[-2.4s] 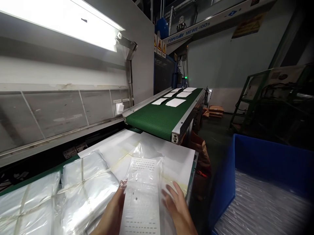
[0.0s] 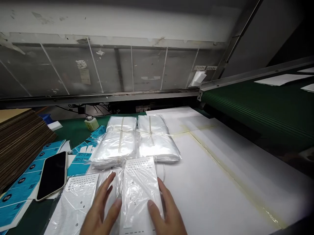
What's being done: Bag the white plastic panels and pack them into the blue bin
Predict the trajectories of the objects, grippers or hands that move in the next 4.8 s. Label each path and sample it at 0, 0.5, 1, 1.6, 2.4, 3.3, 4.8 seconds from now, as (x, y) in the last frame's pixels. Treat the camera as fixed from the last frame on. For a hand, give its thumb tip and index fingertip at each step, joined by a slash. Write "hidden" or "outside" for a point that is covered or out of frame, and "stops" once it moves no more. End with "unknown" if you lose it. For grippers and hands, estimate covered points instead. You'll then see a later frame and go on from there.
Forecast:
white panel in clear bag: (140, 196) (152, 189) stops
white ribbed plastic panel: (281, 80) (281, 80) (281, 80) (296, 80) (231, 104) (210, 190) hidden
white slotted plastic panel: (309, 87) (309, 87) (309, 87) outside outside (201, 206) hidden

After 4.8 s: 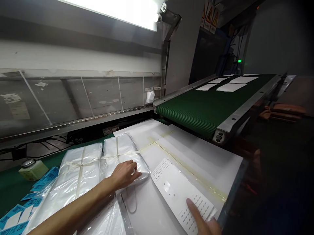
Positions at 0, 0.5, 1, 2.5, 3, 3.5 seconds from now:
white slotted plastic panel: hidden hidden (180, 196) (189, 207) (177, 196) (173, 197)
clear plastic bag: hidden hidden (131, 175) (172, 195) (166, 183) (169, 182)
left hand: (140, 172)/(136, 173) (137, 168)/(135, 174) (138, 159)/(138, 164) (174, 156)/(173, 159) (166, 163)/(163, 153) (163, 170)/(156, 163)

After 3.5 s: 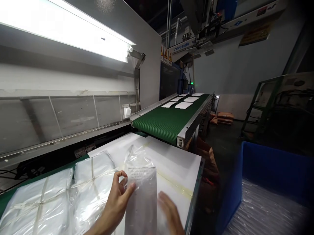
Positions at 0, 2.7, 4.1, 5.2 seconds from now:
white slotted plastic panel: (141, 201) (95, 224) hidden hidden
clear plastic bag: (140, 189) (91, 228) hidden hidden
left hand: (135, 179)/(129, 175) outside unknown
right hand: (153, 214)/(156, 194) (116, 210)/(107, 210) (179, 114)/(181, 110) (181, 108)/(182, 107)

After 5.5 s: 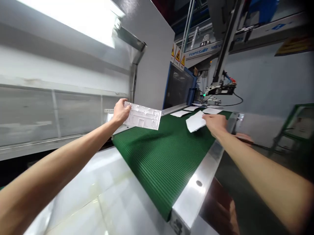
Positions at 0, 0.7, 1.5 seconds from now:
left hand: (131, 107)/(130, 102) outside unknown

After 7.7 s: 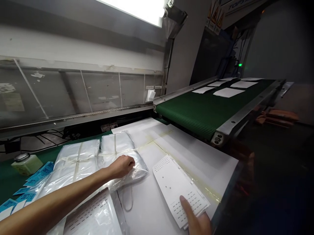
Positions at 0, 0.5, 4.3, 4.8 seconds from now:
white slotted plastic panel: (179, 189) (171, 182) (159, 190) (155, 207)
clear plastic bag: (127, 173) (126, 176) (165, 177) (159, 192)
left hand: (132, 166)/(132, 171) (142, 156)/(143, 160) (148, 201)/(149, 179) (153, 191)/(156, 186)
right hand: (181, 197)/(186, 195) (177, 189)/(179, 182) unknown

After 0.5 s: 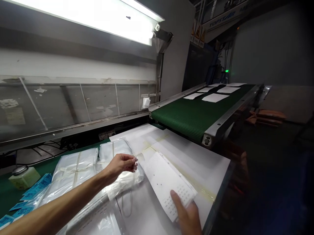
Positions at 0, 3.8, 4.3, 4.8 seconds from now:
white slotted plastic panel: (167, 184) (154, 191) (150, 204) (153, 208)
clear plastic bag: (124, 180) (159, 178) (153, 190) (158, 199)
left hand: (138, 160)/(139, 164) (144, 201)/(146, 182) (147, 190)/(150, 186) (142, 204)/(151, 187)

